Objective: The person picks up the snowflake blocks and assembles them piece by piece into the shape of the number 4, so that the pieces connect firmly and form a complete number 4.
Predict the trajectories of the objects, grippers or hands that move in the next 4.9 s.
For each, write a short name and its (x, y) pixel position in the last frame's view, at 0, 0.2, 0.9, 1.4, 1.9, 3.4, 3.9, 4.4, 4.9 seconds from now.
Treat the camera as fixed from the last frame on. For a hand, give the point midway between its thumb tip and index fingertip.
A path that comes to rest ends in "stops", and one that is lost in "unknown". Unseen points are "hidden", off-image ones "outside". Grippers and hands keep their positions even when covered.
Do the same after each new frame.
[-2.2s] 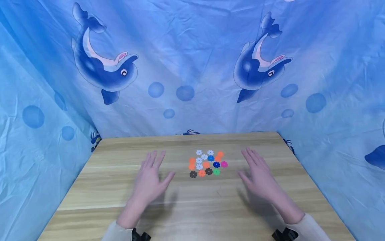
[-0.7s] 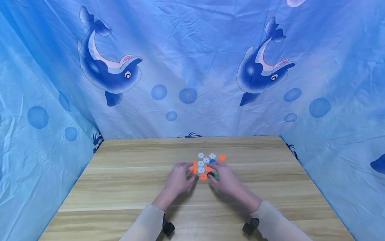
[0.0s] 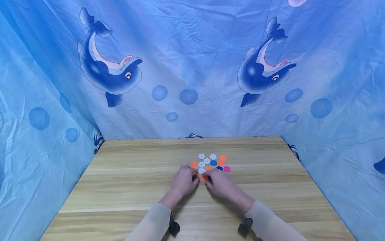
brown snowflake block: (196, 177) (197, 177) (194, 175) (192, 175) (194, 168) (201, 166) (202, 166) (202, 165) (193, 161)
orange snowflake block: (204, 178) (205, 179) (208, 181) (214, 171) (215, 165) (208, 166) (207, 167) (208, 166) (200, 160)
left hand: (195, 178) (196, 178) (193, 183) (191, 177) (192, 170) (201, 167) (203, 168) (202, 167) (192, 163)
right hand: (200, 181) (201, 183) (202, 184) (209, 174) (209, 168) (206, 169) (206, 170) (205, 169) (207, 174)

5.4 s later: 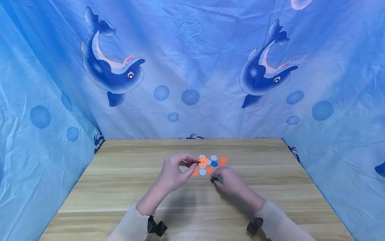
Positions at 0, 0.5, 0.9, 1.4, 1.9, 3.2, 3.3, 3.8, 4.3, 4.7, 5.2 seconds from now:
brown snowflake block: (214, 179) (216, 182) (217, 182) (219, 181) (219, 166) (215, 160) stops
right hand: (209, 182) (209, 186) (210, 186) (212, 186) (214, 169) (213, 163) stops

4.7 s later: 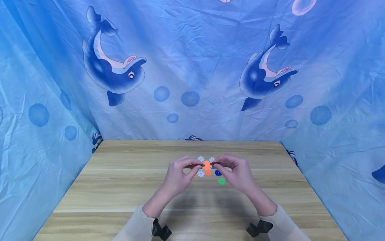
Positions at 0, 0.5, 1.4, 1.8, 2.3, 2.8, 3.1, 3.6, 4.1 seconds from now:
right hand: (210, 166) (210, 167) (210, 163) (213, 166) (217, 174) (217, 182) (216, 187) stops

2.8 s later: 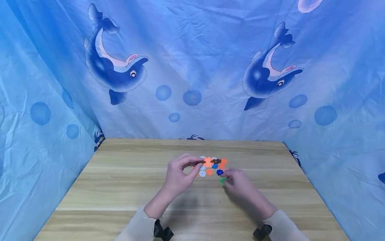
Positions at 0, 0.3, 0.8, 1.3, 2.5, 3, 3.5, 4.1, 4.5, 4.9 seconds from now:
brown snowflake block: (217, 161) (217, 161) (218, 162) (217, 162) (209, 158) (209, 159) (210, 160) (214, 163) (214, 166) (215, 166)
green snowflake block: (223, 181) (223, 182) (224, 184) (226, 183) (222, 171) (224, 163) (221, 163) (221, 165) (221, 168) (222, 169)
right hand: (219, 183) (218, 187) (219, 187) (220, 187) (219, 169) (221, 160) (219, 160) (218, 162) (217, 164) (217, 165)

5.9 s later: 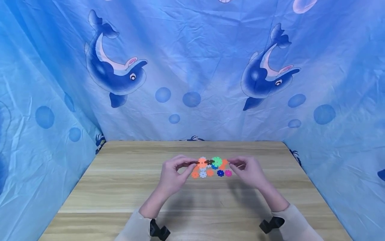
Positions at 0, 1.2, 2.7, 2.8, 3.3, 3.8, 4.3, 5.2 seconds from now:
pink snowflake block: (228, 173) (228, 177) (227, 159) (227, 159) (225, 160) (225, 161) (225, 161) (225, 158)
right hand: (226, 165) (224, 180) (222, 162) (222, 163) (221, 164) (222, 165) (221, 165) (220, 162)

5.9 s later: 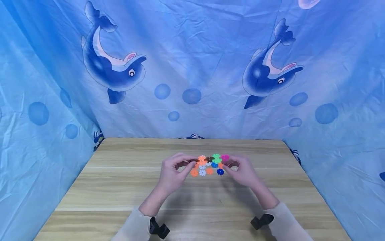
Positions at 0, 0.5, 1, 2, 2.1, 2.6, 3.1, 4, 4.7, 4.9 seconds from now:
dark blue snowflake block: (220, 171) (220, 171) (220, 172) (224, 179) (225, 179) (226, 169) (229, 162) stops
right hand: (219, 168) (218, 171) (216, 175) (218, 182) (219, 182) (222, 171) (226, 161) (229, 157) stops

